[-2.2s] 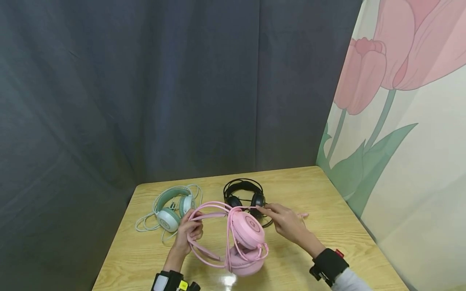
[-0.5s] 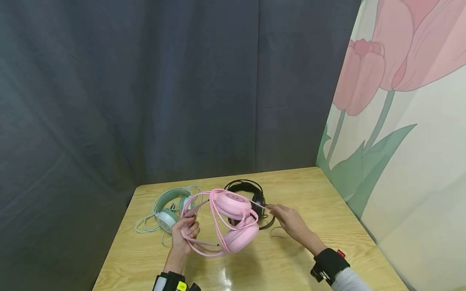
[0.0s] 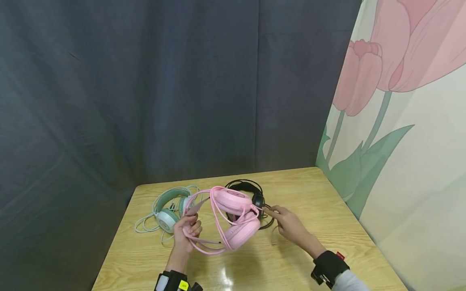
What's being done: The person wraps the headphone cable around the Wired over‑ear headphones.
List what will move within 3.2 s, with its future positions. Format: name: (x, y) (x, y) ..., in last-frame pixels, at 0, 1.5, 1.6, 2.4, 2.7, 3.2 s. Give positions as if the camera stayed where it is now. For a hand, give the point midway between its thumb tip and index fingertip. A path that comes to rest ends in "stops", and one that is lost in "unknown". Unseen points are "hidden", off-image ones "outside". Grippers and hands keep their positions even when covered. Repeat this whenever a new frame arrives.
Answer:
pink over-ear headphones with cable: (223, 219) (220, 202) (219, 202) (212, 202) stops
left hand: (197, 218) (195, 209) (195, 210) (189, 211) stops
right hand: (276, 214) (261, 233) (260, 234) (266, 227) (268, 229) (267, 218)

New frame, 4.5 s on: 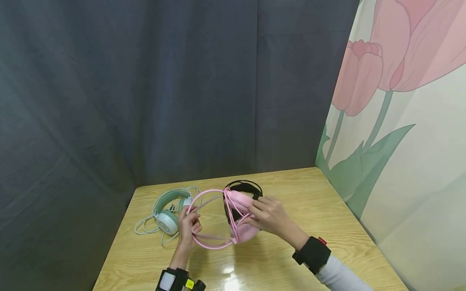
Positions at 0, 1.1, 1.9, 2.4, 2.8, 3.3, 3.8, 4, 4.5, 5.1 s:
pink over-ear headphones with cable: (227, 218) (235, 236) (237, 238) (236, 238) (236, 243) (239, 241) (236, 239) (235, 237) (237, 243) (237, 242)
left hand: (203, 212) (214, 220) (217, 222) (216, 222) (216, 224) (216, 222) (209, 221) stops
right hand: (254, 218) (254, 212) (254, 206) (255, 201) (258, 199) (257, 202) (255, 206) (255, 205) stops

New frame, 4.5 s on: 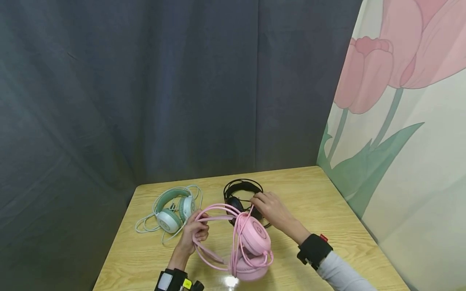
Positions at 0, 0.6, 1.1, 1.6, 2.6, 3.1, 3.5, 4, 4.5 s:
pink over-ear headphones with cable: (237, 242) (237, 240) (238, 241) (237, 239) (236, 237) (234, 233) (233, 231) stops
right hand: (257, 203) (259, 203) (260, 207) stops

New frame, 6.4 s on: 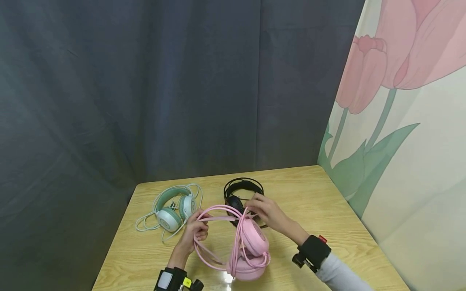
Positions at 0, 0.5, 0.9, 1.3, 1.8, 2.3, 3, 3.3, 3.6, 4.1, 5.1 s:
pink over-ear headphones with cable: (237, 242) (232, 237) (230, 228) (228, 218) (225, 211) (225, 208) (220, 205) (217, 208) (220, 211) (222, 211) (226, 216)
left hand: (213, 223) (207, 220) (202, 215) (200, 213) (198, 212) (200, 212) (196, 211) (196, 211) (198, 212) (199, 212) (202, 214)
right hand: (253, 208) (257, 205) (263, 204) (262, 212) (259, 227) (249, 228) (246, 231) (249, 234) (245, 226) (243, 220) (244, 228)

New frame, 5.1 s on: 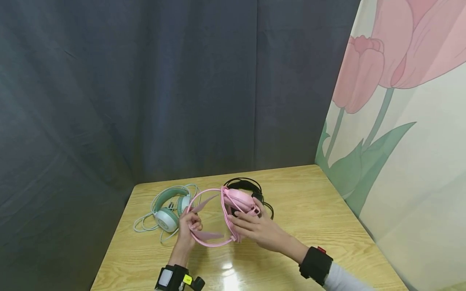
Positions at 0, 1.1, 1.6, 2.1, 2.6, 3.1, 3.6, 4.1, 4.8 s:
pink over-ear headphones with cable: (226, 216) (229, 226) (245, 207) (294, 186) (305, 196) stops
left hand: (201, 214) (210, 212) (204, 207) (200, 225) (204, 228) (205, 223) (201, 219) stops
right hand: (244, 228) (243, 248) (257, 228) (294, 197) (303, 198) (301, 198) (296, 194) (249, 198) (240, 207)

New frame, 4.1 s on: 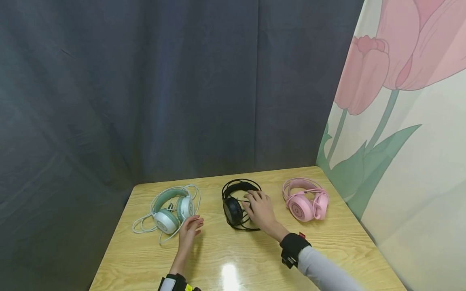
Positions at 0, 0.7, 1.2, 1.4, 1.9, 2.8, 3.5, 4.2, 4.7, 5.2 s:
black over-ear headphones with cable: (242, 201) (242, 201) (241, 202) (240, 203) (235, 202) (230, 228) (230, 231) (224, 227) (220, 224) (217, 222)
left hand: (203, 219) (202, 219) (202, 219) (201, 219) (200, 217) (209, 209) (215, 219) (205, 213) (199, 213) (194, 217)
right hand: (249, 201) (240, 209) (241, 211) (242, 211) (245, 218) (249, 252) (251, 256) (250, 249) (266, 227) (275, 230)

